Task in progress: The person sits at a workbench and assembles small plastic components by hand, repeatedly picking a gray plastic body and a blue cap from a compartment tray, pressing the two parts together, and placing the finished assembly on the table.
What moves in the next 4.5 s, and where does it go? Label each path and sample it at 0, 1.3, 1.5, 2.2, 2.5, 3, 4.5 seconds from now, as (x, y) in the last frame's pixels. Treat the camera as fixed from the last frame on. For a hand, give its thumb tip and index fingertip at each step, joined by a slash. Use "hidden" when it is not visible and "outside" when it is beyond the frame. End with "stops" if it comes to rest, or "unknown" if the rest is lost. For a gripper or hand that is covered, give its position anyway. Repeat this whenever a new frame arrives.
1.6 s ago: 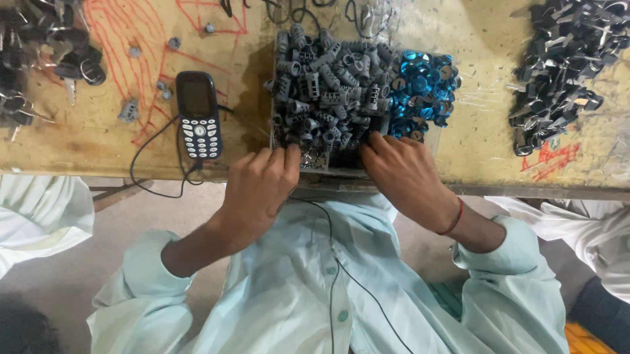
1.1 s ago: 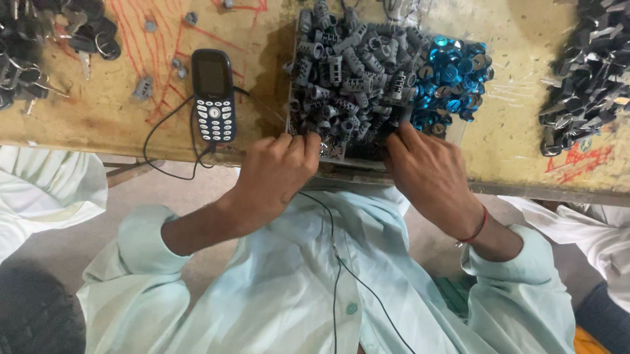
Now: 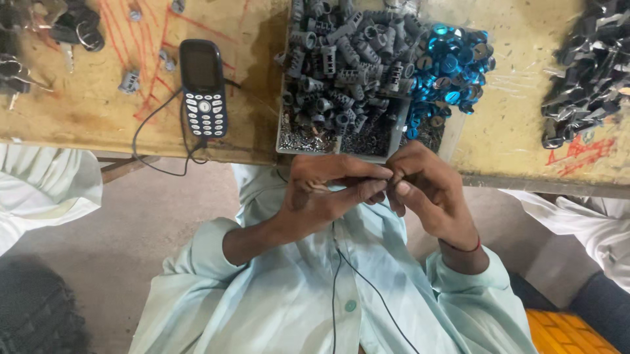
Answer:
left hand: (376, 186)/(384, 173) (366, 194)/(368, 185) (372, 192)/(374, 184) (382, 190)/(383, 181) (381, 192)/(385, 185) (369, 207)/(374, 202) (378, 187)/(376, 183)
right hand: (400, 185)/(393, 182) (407, 170)/(412, 165) (424, 148)/(435, 143) (417, 169)/(419, 166) (392, 197)/(401, 189) (393, 193)/(399, 182) (394, 184)/(391, 169)

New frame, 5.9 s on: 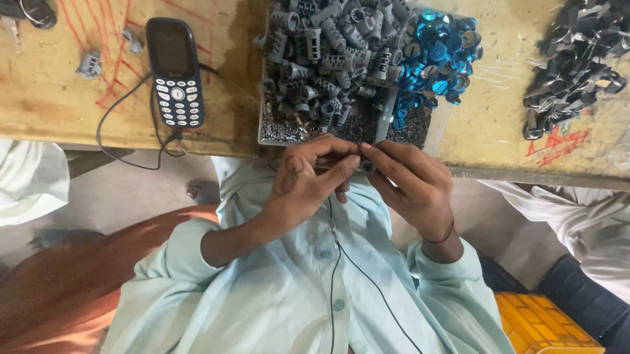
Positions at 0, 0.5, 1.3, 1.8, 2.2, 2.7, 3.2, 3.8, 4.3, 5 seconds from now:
gray slotted lock barrel: (368, 166) (381, 163) (378, 179) (365, 179) (367, 179) (368, 178) (370, 178) (368, 173) (373, 179) (362, 183)
shiny blue cap: hidden hidden hidden hidden hidden hidden hidden (409, 154) (378, 185) (369, 186)
left hand: (356, 162)/(361, 156) (357, 163)/(359, 161) (367, 180)/(365, 181) (364, 181)/(354, 177) (364, 193)/(366, 178) (368, 203)/(371, 196) (361, 190)/(372, 185) (357, 185)/(370, 178) (363, 191)/(368, 186) (371, 200)/(379, 179)
right hand: (371, 167)/(367, 148) (370, 172)/(376, 146) (376, 176)/(381, 159) (380, 183)/(371, 162) (392, 163)/(395, 150) (396, 136)/(406, 130) (422, 139)/(428, 131) (416, 159)/(426, 140) (392, 184)/(383, 174) (377, 193)/(376, 178)

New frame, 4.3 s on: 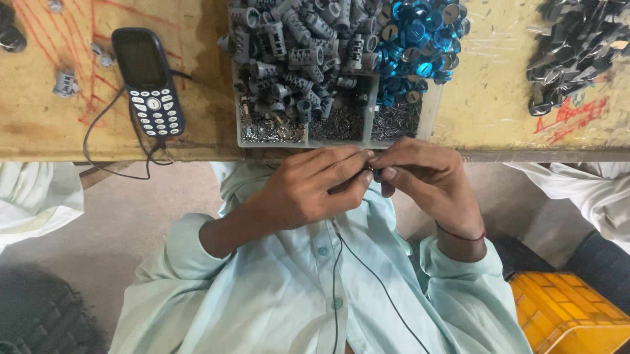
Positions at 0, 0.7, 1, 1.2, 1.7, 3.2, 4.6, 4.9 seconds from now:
gray slotted lock barrel: (369, 169) (358, 174) (353, 176) (352, 169) hidden (486, 84) stops
shiny blue cap: (378, 174) (367, 177) (361, 178) (362, 172) (365, 177) (484, 96) stops
black-headed keys on a ring: hidden hidden hidden outside (384, 179) (469, 107) stops
left hand: (357, 183)/(360, 178) (365, 192)/(370, 170) (359, 183)/(363, 164) (361, 180)/(367, 162) (350, 182)/(366, 164) (329, 154)/(324, 144) (352, 168)/(355, 158) (351, 171)/(352, 163)
right hand: (389, 173)/(378, 164) (372, 184)/(371, 168) (556, 55)/(564, 44) outside (398, 187)/(380, 156) (380, 136)/(376, 135) (405, 137)/(413, 126) (404, 129)/(411, 121)

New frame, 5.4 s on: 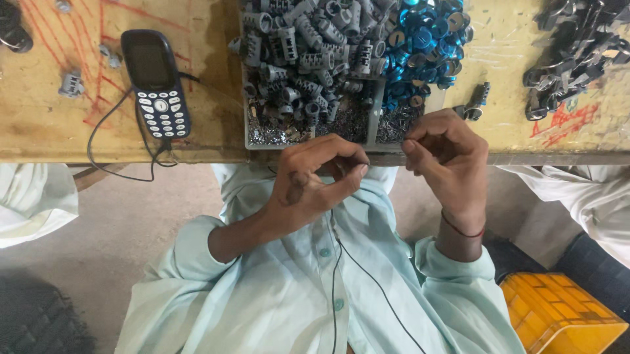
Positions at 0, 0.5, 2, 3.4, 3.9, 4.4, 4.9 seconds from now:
gray slotted lock barrel: hidden hidden (378, 167) hidden hidden (373, 174) (373, 183)
left hand: (361, 173)/(362, 164) (361, 171)/(364, 163) (355, 183)/(357, 181) (369, 198)/(374, 185) (366, 195)/(372, 186) (360, 189)/(360, 184) (372, 195)/(382, 169)
right hand: (409, 139)/(416, 132) (374, 173)/(383, 165) (379, 181)/(381, 157) (399, 116)/(407, 109) (404, 117)/(411, 111) (389, 176)/(388, 166) (391, 176)/(384, 157)

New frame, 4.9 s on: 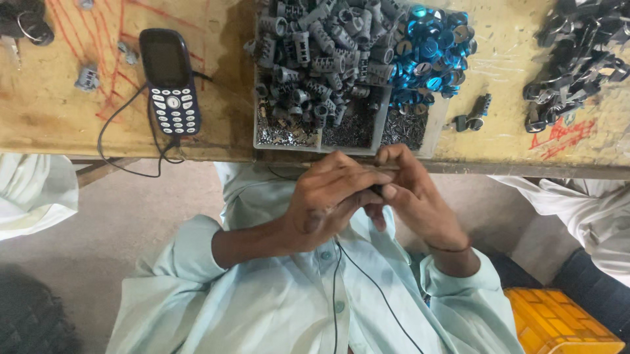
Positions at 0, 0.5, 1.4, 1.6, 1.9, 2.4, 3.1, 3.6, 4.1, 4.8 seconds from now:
gray slotted lock barrel: (484, 102) (475, 104) (395, 142) (371, 153) (393, 164) (350, 166) hidden hidden hidden hidden
shiny blue cap: (482, 113) hidden hidden (383, 156) (398, 166) (363, 172) hidden hidden hidden hidden
black-headed keys on a ring: (469, 123) (463, 121) (520, 145) (416, 171) (411, 182) (388, 191) (426, 194) hidden hidden hidden
left hand: (374, 201)/(385, 175) (371, 191)/(380, 173) (375, 193)/(384, 175) (370, 189)/(380, 166) (364, 197)/(372, 178) (365, 212)/(371, 202) (343, 224)/(339, 216) (287, 144)/(289, 133) (282, 156)/(293, 132) (355, 164)/(360, 150)
right hand: (394, 183)/(387, 164) (461, 127)/(480, 121) (498, 150)/(513, 149) (405, 178)/(444, 177) (394, 187)/(425, 184) (396, 209)/(397, 191) (412, 223)/(408, 179) (367, 133)/(369, 128) (365, 131)/(368, 122) (389, 148)/(386, 144)

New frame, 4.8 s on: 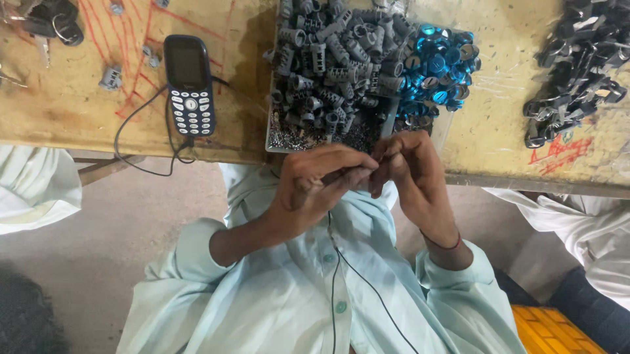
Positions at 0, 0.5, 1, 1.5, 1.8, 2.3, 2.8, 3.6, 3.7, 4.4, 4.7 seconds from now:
left hand: (361, 172)/(367, 159) (362, 172)/(368, 157) (367, 179)/(376, 157) (374, 178)/(378, 164) (355, 185)/(357, 179) (359, 180)/(358, 175) (365, 182)/(364, 176) (375, 192)/(379, 181) (374, 192)/(379, 179) (374, 182)/(381, 177) (373, 186)/(377, 181)
right hand: (394, 158)/(391, 154) (381, 170)/(382, 165) (384, 163)/(387, 157) (383, 171)/(399, 160) (400, 165)/(407, 156) (414, 149)/(422, 139) (411, 154)/(414, 146) (385, 195)/(391, 187) (387, 191)/(396, 186) (386, 181)/(397, 178) (390, 187)/(391, 185)

